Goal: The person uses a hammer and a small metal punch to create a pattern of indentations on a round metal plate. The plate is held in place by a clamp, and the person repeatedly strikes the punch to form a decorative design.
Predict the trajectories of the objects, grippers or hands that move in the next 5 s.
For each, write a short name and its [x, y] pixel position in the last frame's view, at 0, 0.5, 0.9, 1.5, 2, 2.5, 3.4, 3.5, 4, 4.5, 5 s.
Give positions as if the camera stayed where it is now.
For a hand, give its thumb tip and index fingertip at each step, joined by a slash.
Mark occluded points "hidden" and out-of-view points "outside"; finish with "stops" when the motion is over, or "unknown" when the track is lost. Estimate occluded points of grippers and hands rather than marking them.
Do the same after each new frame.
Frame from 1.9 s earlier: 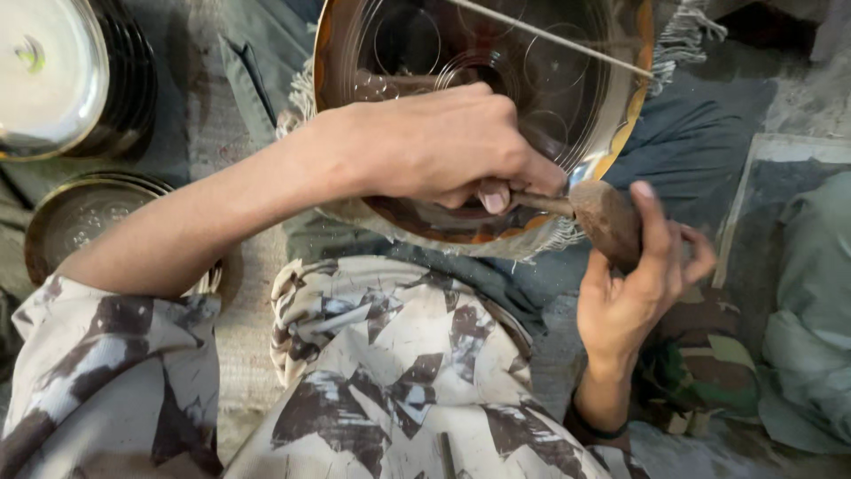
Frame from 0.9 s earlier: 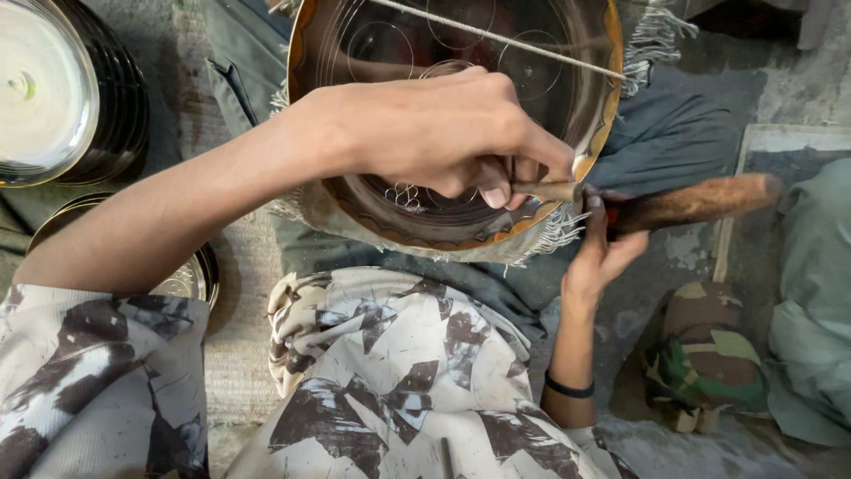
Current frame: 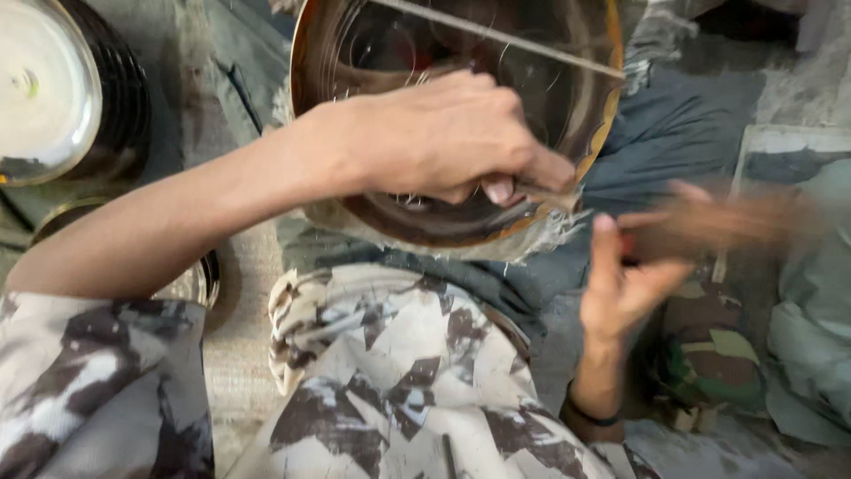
wooden mallet stick with red tape: [711, 229] [590, 144] [758, 154] [490, 69] [640, 56] [574, 22] [624, 46] [726, 56] [548, 65] [588, 102] [631, 115]
small metal punch: [539, 194] [534, 168] [520, 141] [479, 127] [446, 119] [433, 123] [470, 126] [469, 124] [486, 124] [501, 124] [521, 133]
left hand: [499, 182]/[568, 182] [474, 175]/[535, 151] [458, 176]/[512, 126] [443, 174]/[481, 119] [452, 146]/[440, 109] [444, 147]/[435, 131] [446, 163]/[468, 120] [449, 161]/[471, 113] [457, 162]/[480, 126] [466, 161]/[496, 118] [474, 169]/[510, 128]
right hand: [601, 230]/[675, 206] [606, 212]/[669, 144] [630, 147]/[792, 85] [588, 129]/[590, 39] [574, 123]/[639, 34] [564, 104]/[611, 13] [614, 117]/outside [618, 112]/outside [641, 128]/[618, 14] [643, 151]/[666, 45] [628, 177]/[665, 100]

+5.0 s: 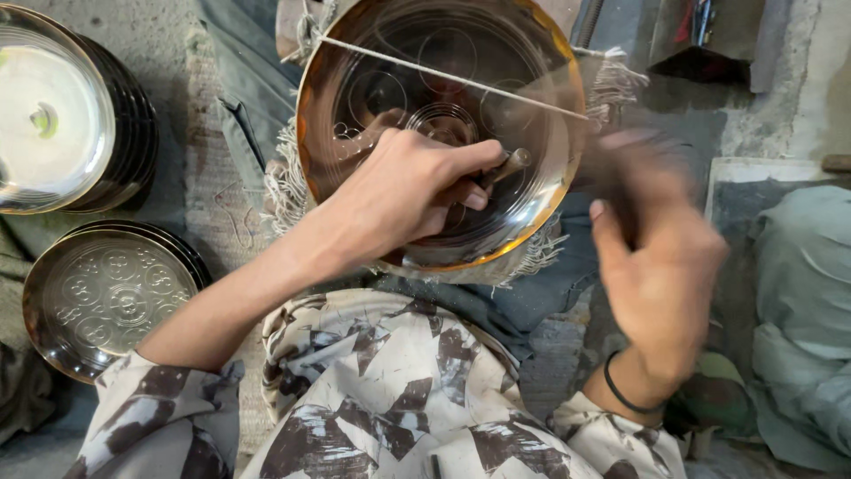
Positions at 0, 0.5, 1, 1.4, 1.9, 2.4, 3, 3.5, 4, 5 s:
wooden mallet stick with red tape: [598, 153] [576, 215] [589, 235] [554, 249] [630, 146] [636, 233] [628, 100] [441, 106] [537, 175] [531, 232]
small metal punch: [503, 169] [511, 199] [513, 231] [504, 237] [392, 195] [404, 182] [399, 184] [432, 178] [459, 180] [478, 228]
left hand: [462, 201]/[492, 165] [452, 204]/[518, 188] [473, 226]/[515, 220] [462, 229]/[518, 229] [413, 208]/[411, 181] [414, 199]/[405, 168] [416, 199]/[401, 173] [425, 203]/[432, 182] [449, 206]/[447, 183] [439, 230]/[482, 217]
right hand: [601, 207]/[626, 140] [565, 250]/[613, 203] [581, 268]/[686, 264] [533, 274]/[581, 246] [547, 193]/[585, 197] [579, 214]/[591, 223] [581, 128]/[615, 105] [571, 172]/[517, 100] [594, 211]/[598, 157] [548, 266]/[590, 235]

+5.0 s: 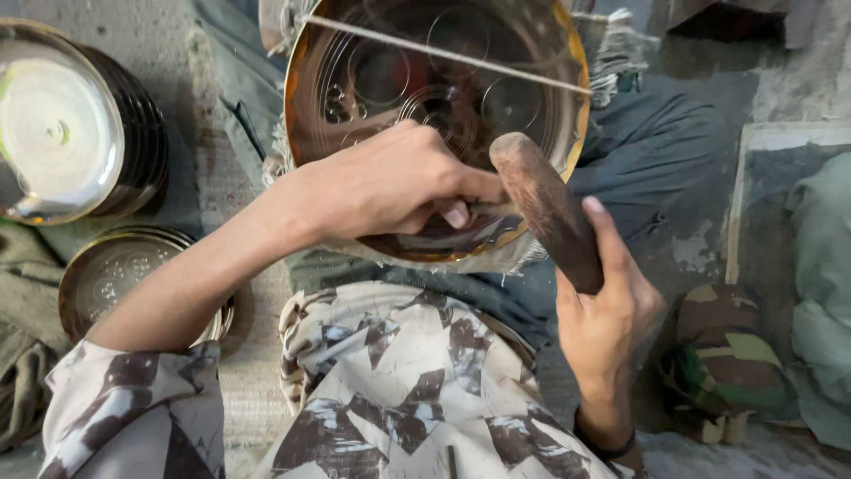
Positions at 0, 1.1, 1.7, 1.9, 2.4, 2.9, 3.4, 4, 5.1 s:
wooden mallet stick with red tape: [548, 210] [719, 132] [724, 69] [510, 121] [420, 120] [453, 140] [722, 175] [637, 187] [653, 144]
small metal punch: [489, 209] [440, 154] [460, 152] [457, 162] [425, 176] [489, 173] [557, 170] [560, 197] [544, 178]
left hand: [448, 214]/[493, 197] [419, 185]/[441, 146] [427, 187]/[449, 148] [433, 200]/[453, 160] [425, 188]/[424, 158] [441, 180]/[432, 164] [481, 184]/[588, 139] [518, 203]/[550, 198] [486, 185]/[545, 166]
right hand: [569, 246]/[614, 210] [589, 206]/[647, 179] [604, 111]/[665, 48] [590, 126]/[587, 71] [563, 140]/[469, 59] [578, 164]/[531, 70] [587, 240]/[663, 206] [616, 244]/[736, 216] [607, 208]/[746, 125]

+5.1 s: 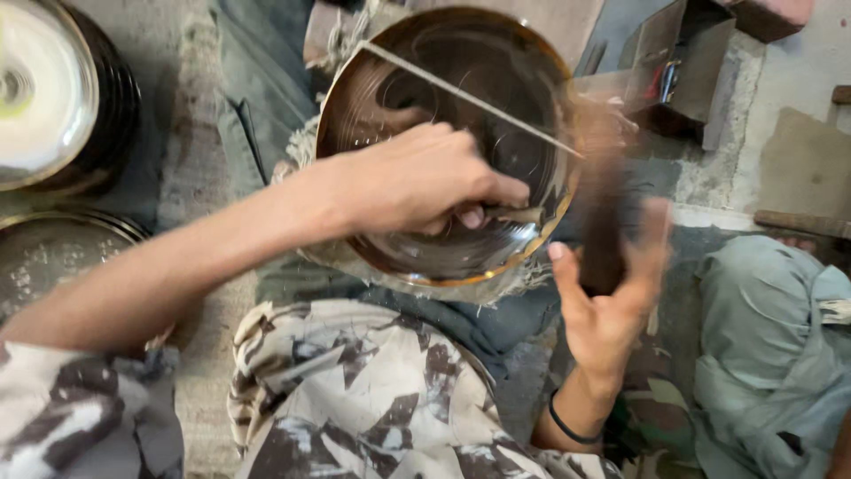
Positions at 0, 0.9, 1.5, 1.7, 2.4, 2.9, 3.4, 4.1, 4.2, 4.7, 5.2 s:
wooden mallet stick with red tape: [602, 200] [560, 127] [447, 143] [437, 150] [637, 125] [461, 159] [632, 133] [658, 184] [660, 177] [619, 158] [546, 123]
small metal punch: [513, 214] [477, 178] [443, 191] [447, 188] [460, 176] [435, 194] [420, 201] [486, 155] [496, 156] [502, 167] [494, 166]
left hand: [462, 213]/[516, 204] [420, 218]/[464, 180] [433, 203]/[446, 176] [429, 207]/[441, 178] [415, 211]/[447, 177] [428, 205]/[439, 184] [416, 187]/[429, 180] [478, 190]/[488, 147] [485, 191]/[502, 144] [472, 191]/[481, 163] [457, 195]/[472, 170]
right hand: [561, 247]/[670, 195] [551, 185]/[623, 85] [524, 183]/[517, 94] [530, 185]/[479, 101] [545, 158]/[634, 55] [543, 186]/[520, 121] [559, 194]/[603, 202] [569, 252]/[633, 230] [577, 251]/[654, 221] [578, 223]/[664, 176] [574, 196]/[610, 118]

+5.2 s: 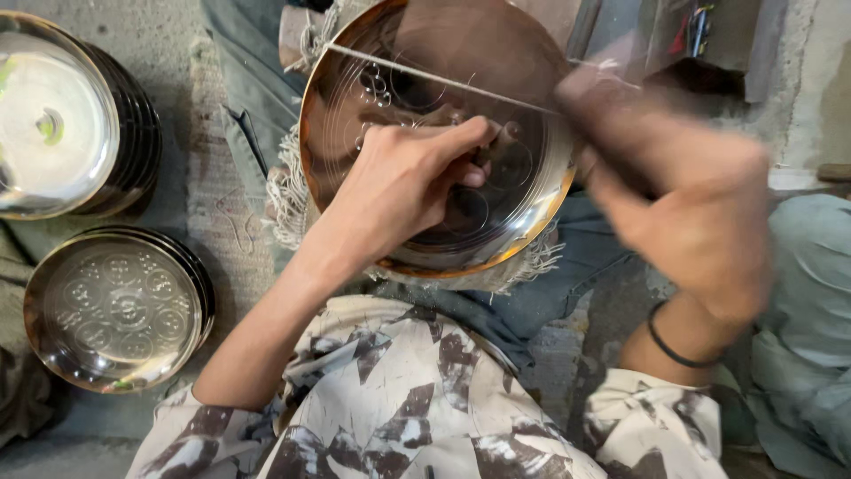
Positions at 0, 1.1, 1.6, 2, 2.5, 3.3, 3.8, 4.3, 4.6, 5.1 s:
wooden mallet stick with red tape: [545, 87] [627, 128] [737, 177] [550, 153] [698, 96] [409, 120] [363, 68] [420, 71] [456, 56] [431, 125]
small metal punch: [497, 141] [498, 150] [508, 183] [505, 186] [480, 157] [419, 168] [418, 153] [413, 163] [414, 151] [415, 167]
left hand: [463, 177]/[474, 148] [466, 184]/[488, 147] [446, 194]/[491, 173] [451, 191]/[505, 172] [431, 194]/[461, 157] [407, 193]/[421, 157] [419, 180]/[418, 156] [421, 177]/[415, 153] [422, 172]/[409, 141] [422, 175]/[428, 148]
right hand: [587, 163]/[615, 70] [569, 214]/[651, 143] [630, 222]/[757, 179] [566, 209]/[623, 157] [586, 170]/[712, 72] [502, 145]/[427, 66] [476, 115]/[389, 34] [526, 148]/[479, 54] [566, 108]/[575, 1] [533, 157]/[444, 65]

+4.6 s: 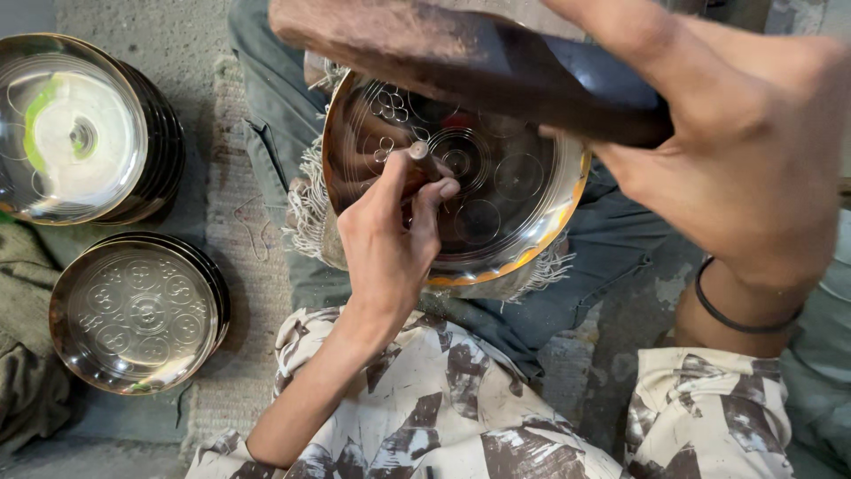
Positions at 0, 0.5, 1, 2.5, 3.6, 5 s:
wooden mallet stick with red tape: [472, 69] [447, 135] [491, 134] [668, 131] [658, 159] [647, 144]
small metal punch: [427, 161] [429, 176] [463, 171] [282, 120] [455, 199] [324, 103]
white string: [468, 99] [468, 99] [468, 99] [468, 99] [468, 99] [463, 169]
round metal plate with orange rim: [456, 152] [456, 152] [456, 152] [456, 152] [456, 152] [473, 161]
left hand: [435, 182]/[422, 151] [434, 184]/[441, 157] [449, 192]/[465, 167] [314, 129]/[306, 109] [455, 219]/[456, 196] [335, 137]/[331, 92]
right hand: [578, 119]/[588, 17] [545, 167]/[460, 78] [553, 174]/[527, 93] [579, 206]/[625, 198] [590, 244]/[659, 194] [586, 211]/[622, 186]

